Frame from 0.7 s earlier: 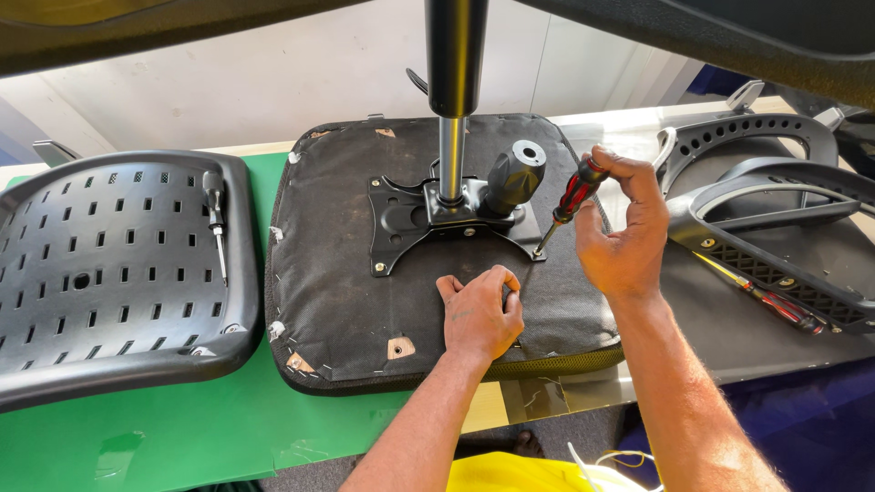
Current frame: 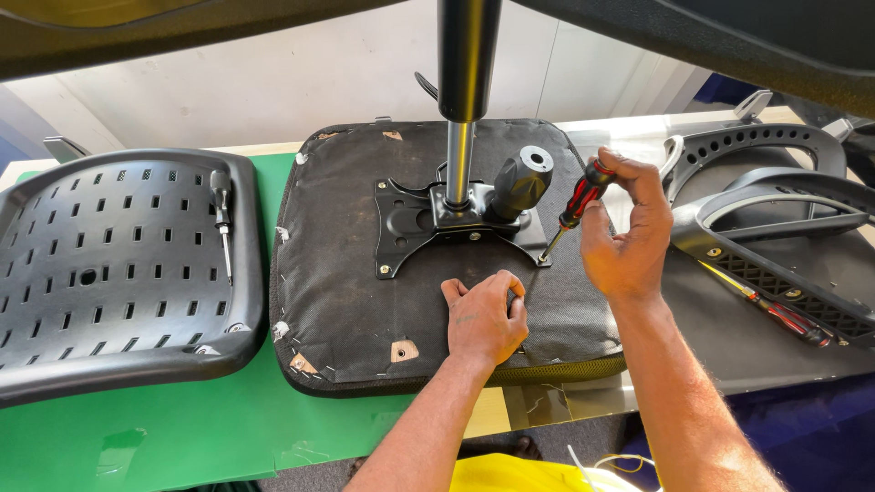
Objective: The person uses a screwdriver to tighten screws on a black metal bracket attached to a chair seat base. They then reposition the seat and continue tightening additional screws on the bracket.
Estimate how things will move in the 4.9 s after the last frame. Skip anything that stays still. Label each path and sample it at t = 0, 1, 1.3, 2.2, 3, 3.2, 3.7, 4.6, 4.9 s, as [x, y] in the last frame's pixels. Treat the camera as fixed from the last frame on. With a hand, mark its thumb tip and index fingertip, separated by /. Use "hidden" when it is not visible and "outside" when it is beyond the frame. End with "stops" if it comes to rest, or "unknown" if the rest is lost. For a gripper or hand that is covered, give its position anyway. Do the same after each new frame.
right hand: [599, 204]/[603, 160] [590, 199]/[593, 156] [563, 194]/[598, 167] [592, 174]/[602, 161] [585, 202]/[601, 161] [569, 204]/[600, 167] [591, 196]/[604, 154] [584, 200]/[596, 168] [595, 203]/[613, 165]

